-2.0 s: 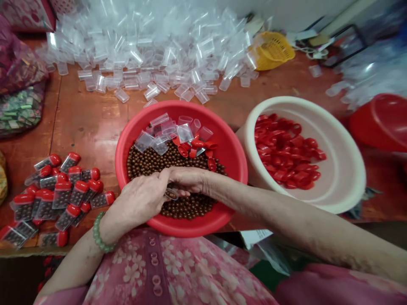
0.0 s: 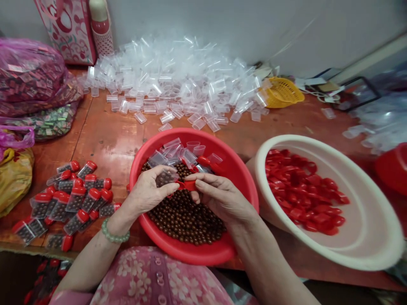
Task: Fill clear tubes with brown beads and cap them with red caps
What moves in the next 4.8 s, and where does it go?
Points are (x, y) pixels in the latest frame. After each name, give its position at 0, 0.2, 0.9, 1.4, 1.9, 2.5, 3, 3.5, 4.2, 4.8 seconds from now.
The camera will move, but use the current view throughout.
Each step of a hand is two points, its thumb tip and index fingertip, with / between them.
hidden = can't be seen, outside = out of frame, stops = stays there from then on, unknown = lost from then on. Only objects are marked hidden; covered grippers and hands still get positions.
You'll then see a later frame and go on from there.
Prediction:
clear plastic tube: (167, 178) (168, 179) (168, 178) (167, 178) (170, 186) (168, 182) (166, 184) (162, 183) (159, 183) (158, 191)
red cap: (193, 178) (191, 178) (180, 174) (181, 179) (192, 184) (192, 179) (177, 176) (167, 175) (161, 176) (161, 180)
left hand: (180, 186)/(178, 173) (181, 187)/(182, 180) (179, 188)/(185, 179) (183, 187)/(181, 178) (177, 192)/(184, 183) (179, 192)/(188, 181) (182, 191)/(191, 181) (183, 189)/(185, 184) (182, 186)/(178, 190) (163, 173)/(169, 178)
right hand: (193, 184)/(185, 179) (194, 176)/(190, 172) (182, 181)/(178, 173) (185, 178)/(178, 175) (186, 185)/(183, 179) (190, 179)/(195, 170) (182, 179)/(186, 172) (174, 183)/(174, 174) (160, 192)/(164, 168) (153, 196)/(156, 173)

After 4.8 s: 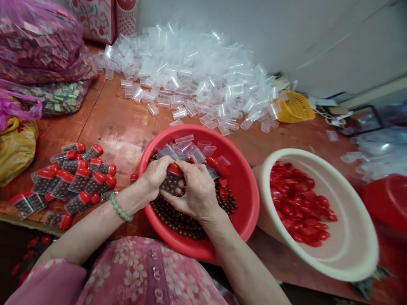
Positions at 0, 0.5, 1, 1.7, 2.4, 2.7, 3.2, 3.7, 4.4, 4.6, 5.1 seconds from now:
clear plastic tube: (171, 181) (170, 191) (114, 182) (56, 172) stops
red cap: (175, 170) (171, 178) (117, 171) (62, 164) stops
clear plastic tube: hidden hidden hidden (170, 160) (173, 174) (175, 182) (178, 198) (194, 197) (183, 188) (179, 184) (180, 180)
red cap: (184, 179) (184, 179) (184, 179) (184, 179) (184, 179) (184, 179) (184, 179) (184, 179) (184, 179) (184, 179) (198, 173)
left hand: (174, 165)/(180, 171) (169, 167)/(171, 179) unknown
right hand: (161, 186)/(170, 163) (158, 195)/(165, 167) (191, 181)/(187, 175) (173, 166)/(176, 157) (191, 192)/(188, 197) (184, 212)/(173, 214) (182, 212)/(168, 196) (196, 210)/(182, 189) (203, 197)/(199, 184) (197, 187)/(189, 182) (178, 185)/(172, 185)

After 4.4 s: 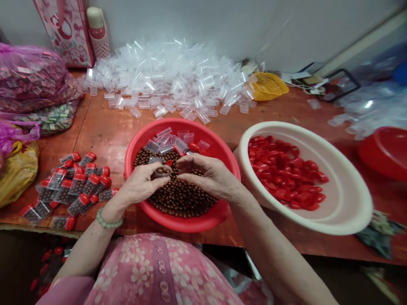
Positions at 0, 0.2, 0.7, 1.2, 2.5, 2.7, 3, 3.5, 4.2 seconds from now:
clear plastic tube: (162, 172) (157, 169) (155, 165) (158, 162) (154, 162) stops
red cap: (169, 164) (169, 164) (172, 158) (175, 151) (167, 152) (156, 155) (177, 152) (159, 149) (156, 157)
left hand: (169, 177)/(172, 172) (168, 175)/(169, 170) (169, 173)/(166, 158) (169, 167)/(167, 163) (168, 164)/(166, 162) (169, 167)/(168, 161) (168, 165)/(166, 163) (161, 169)/(164, 156) (166, 164)/(166, 166)
right hand: (178, 176)/(175, 167) (178, 172)/(172, 170) (166, 176)/(162, 177) (181, 156)/(174, 150) (173, 153)/(165, 150) (164, 154)/(156, 153) (182, 153)/(173, 149) (165, 148)/(160, 147) (163, 160)/(160, 161)

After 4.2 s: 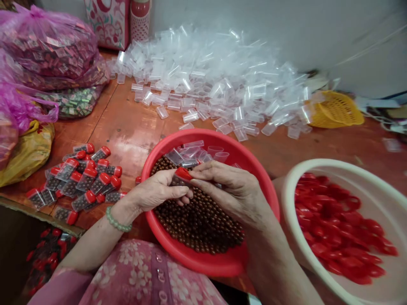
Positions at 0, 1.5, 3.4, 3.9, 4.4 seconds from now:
clear plastic tube: (179, 181) (175, 185) (167, 186) (115, 166) (87, 155)
red cap: (183, 175) (181, 174) (166, 175) (121, 160) (96, 151)
clear plastic tube: hidden hidden hidden (175, 175) (180, 168)
left hand: (200, 193)/(193, 189) (174, 156)/(191, 187) unknown
right hand: (193, 182)/(189, 182) (190, 173)/(194, 156) (161, 195)/(162, 162) (180, 177)/(175, 171) (171, 173)/(176, 164)

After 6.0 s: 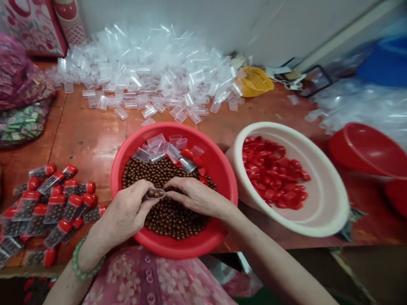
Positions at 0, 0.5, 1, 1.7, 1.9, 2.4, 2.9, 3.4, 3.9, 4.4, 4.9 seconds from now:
clear plastic tube: (154, 194) (148, 184) (152, 183) (154, 191) (152, 186) (152, 187) (154, 188) (154, 189) (153, 187) stops
red cap: hidden hidden (196, 179) (183, 189) (181, 194) (181, 176) (168, 186) (176, 173) (159, 177) (165, 177) (172, 176)
left hand: (156, 201)/(160, 196) (153, 190)/(152, 182) (159, 190)/(158, 182) (159, 196)/(162, 186) (158, 191)/(162, 182) (162, 194)/(163, 184) (162, 193)/(163, 188) (165, 195)/(163, 192) (166, 195)/(164, 193) (165, 195)/(164, 192) (164, 193)/(165, 187)
right hand: (168, 192)/(166, 195) (189, 171)/(188, 167) (197, 176)/(195, 174) (188, 185)/(186, 187) (179, 195)/(174, 194) (194, 174)/(190, 168) (168, 191)/(158, 181) (173, 178)/(168, 164) (162, 181)/(152, 171) (168, 181)/(157, 171) (175, 180)/(166, 170)

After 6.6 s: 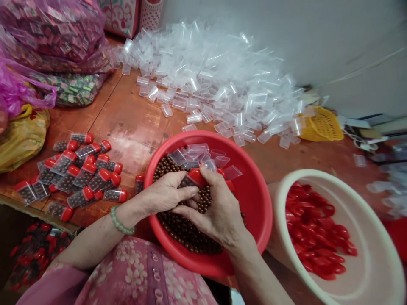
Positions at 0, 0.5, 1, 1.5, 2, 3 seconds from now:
clear plastic tube: (189, 183) (189, 184) (180, 191) (169, 184) hidden hidden
red cap: (196, 177) (195, 178) (185, 181) (172, 177) hidden hidden
clear plastic tube: hidden hidden (218, 163) (213, 163) (209, 163) hidden
left hand: (201, 192)/(204, 189) (213, 195)/(204, 192) (189, 168)/(195, 178) (168, 161)/(179, 177) (93, 149)/(89, 147) (162, 169)/(173, 168)
right hand: (176, 201)/(198, 167) (180, 191)/(192, 168) (173, 196)/(187, 166) (190, 183)/(193, 160) (211, 159)/(209, 156) (183, 183)/(179, 185)

